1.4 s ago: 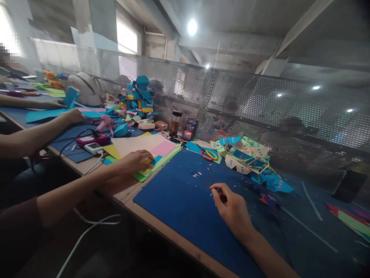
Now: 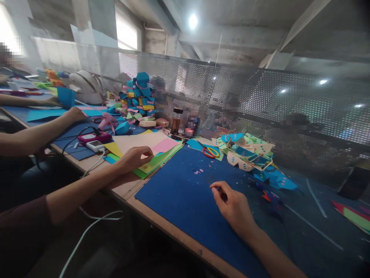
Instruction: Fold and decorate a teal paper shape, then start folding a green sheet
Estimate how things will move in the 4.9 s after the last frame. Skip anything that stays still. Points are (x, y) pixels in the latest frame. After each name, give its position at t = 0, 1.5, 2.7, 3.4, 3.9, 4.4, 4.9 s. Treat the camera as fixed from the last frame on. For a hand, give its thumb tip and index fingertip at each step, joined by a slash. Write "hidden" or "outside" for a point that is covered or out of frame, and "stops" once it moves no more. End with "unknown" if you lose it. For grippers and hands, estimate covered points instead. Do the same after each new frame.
left hand: (152, 157)/(152, 158) (152, 156)/(151, 153) (149, 161)/(151, 161) (153, 165)/(155, 159) (156, 166)/(156, 159) (153, 158)/(152, 161) (154, 156)/(151, 159)
right hand: (214, 189)/(211, 189) (212, 190)/(210, 190) (209, 195)/(205, 195) (207, 194)/(204, 194) (207, 195)/(203, 194) (201, 195)/(197, 195) (176, 190)/(172, 189)

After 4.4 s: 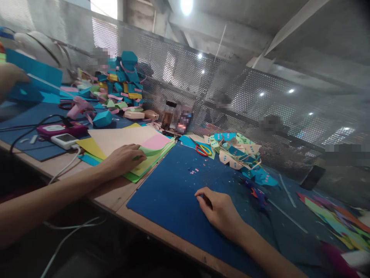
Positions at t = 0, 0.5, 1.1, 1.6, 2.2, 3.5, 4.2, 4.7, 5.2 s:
light green paper sheet: (150, 158) (150, 157) (146, 156) (148, 152) (150, 151) (197, 170) (206, 181) (207, 176) (202, 172)
left hand: (146, 157)/(143, 160) (147, 155)/(143, 158) (144, 151)/(142, 156) (134, 154)/(144, 145) (132, 154)/(142, 142) (172, 181)/(174, 183) (201, 168)/(204, 158) (205, 190)/(220, 186) (203, 192)/(217, 191)
right hand: (200, 198)/(196, 198) (175, 194)/(171, 193) (152, 156)/(150, 150) (156, 159)/(153, 160) (162, 154)/(158, 153) (223, 194)/(221, 192) (216, 201)/(223, 211) (219, 196)/(226, 210) (223, 196)/(227, 212)

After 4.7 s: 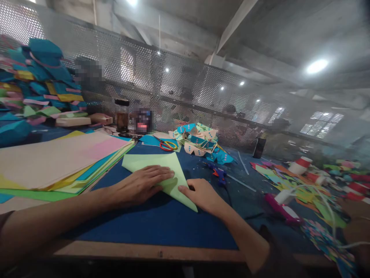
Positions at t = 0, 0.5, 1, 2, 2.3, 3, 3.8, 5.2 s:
left hand: (162, 186)/(177, 178) (163, 189)/(177, 184) (164, 191)/(178, 186) (165, 194)/(178, 186) stops
right hand: (179, 188)/(187, 198) (185, 187)/(190, 200) (185, 189)/(191, 202) (185, 190)/(191, 202) (185, 190)/(190, 202) (185, 190)/(190, 202) (184, 191)/(190, 202) (196, 212)/(195, 209)

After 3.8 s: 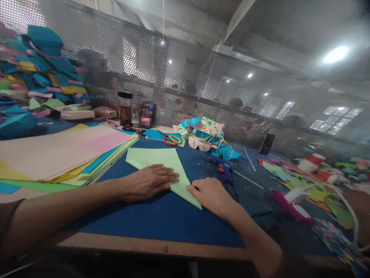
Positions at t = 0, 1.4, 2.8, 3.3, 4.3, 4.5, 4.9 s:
right hand: (189, 186)/(195, 196) (201, 208)/(200, 204) (209, 216)/(195, 204) (210, 214)/(197, 205) (213, 214)/(201, 209) stops

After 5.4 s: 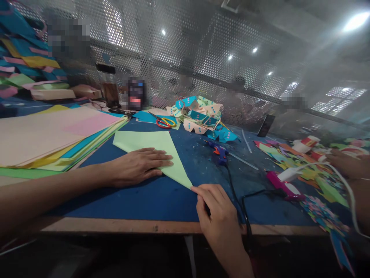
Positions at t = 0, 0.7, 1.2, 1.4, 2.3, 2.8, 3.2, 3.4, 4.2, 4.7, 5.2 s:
light green paper sheet: (157, 148) (157, 148) (157, 148) (157, 147) (157, 147) (150, 145) (150, 146) (150, 146) (152, 146) stops
right hand: (205, 197)/(190, 190) (204, 197)/(191, 190) (204, 198)/(191, 191) (204, 197)/(191, 191) (203, 197)/(191, 193) (179, 182)/(165, 176) (175, 182)/(162, 178) (177, 182)/(163, 179) (205, 196)/(189, 193) (196, 193)/(181, 187) (192, 193)/(178, 190)

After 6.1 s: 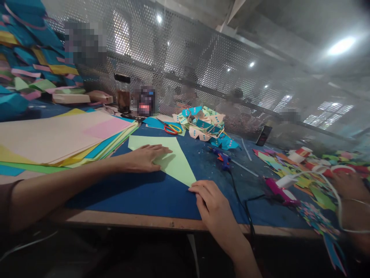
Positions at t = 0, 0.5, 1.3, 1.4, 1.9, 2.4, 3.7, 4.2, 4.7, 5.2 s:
light green paper sheet: (169, 156) (169, 155) (167, 156) (166, 156) (165, 156) (164, 156) (159, 148) (160, 148) (160, 153) (166, 156)
left hand: (160, 167)/(172, 152) (151, 162)/(164, 147) (137, 150)/(154, 140) (135, 150)/(153, 140) (129, 152)/(147, 139) (125, 148)/(147, 139) (142, 159)/(148, 148) (143, 160)/(150, 144) (143, 158)/(148, 145) (143, 157)/(148, 142)
right hand: (201, 195)/(189, 192) (202, 195)/(188, 192) (201, 195)/(188, 192) (201, 195)/(189, 192) (201, 196)/(189, 193) (201, 195)/(189, 193) (155, 163)/(144, 160) (160, 164)/(150, 165) (179, 174)/(167, 177) (202, 187)/(189, 190)

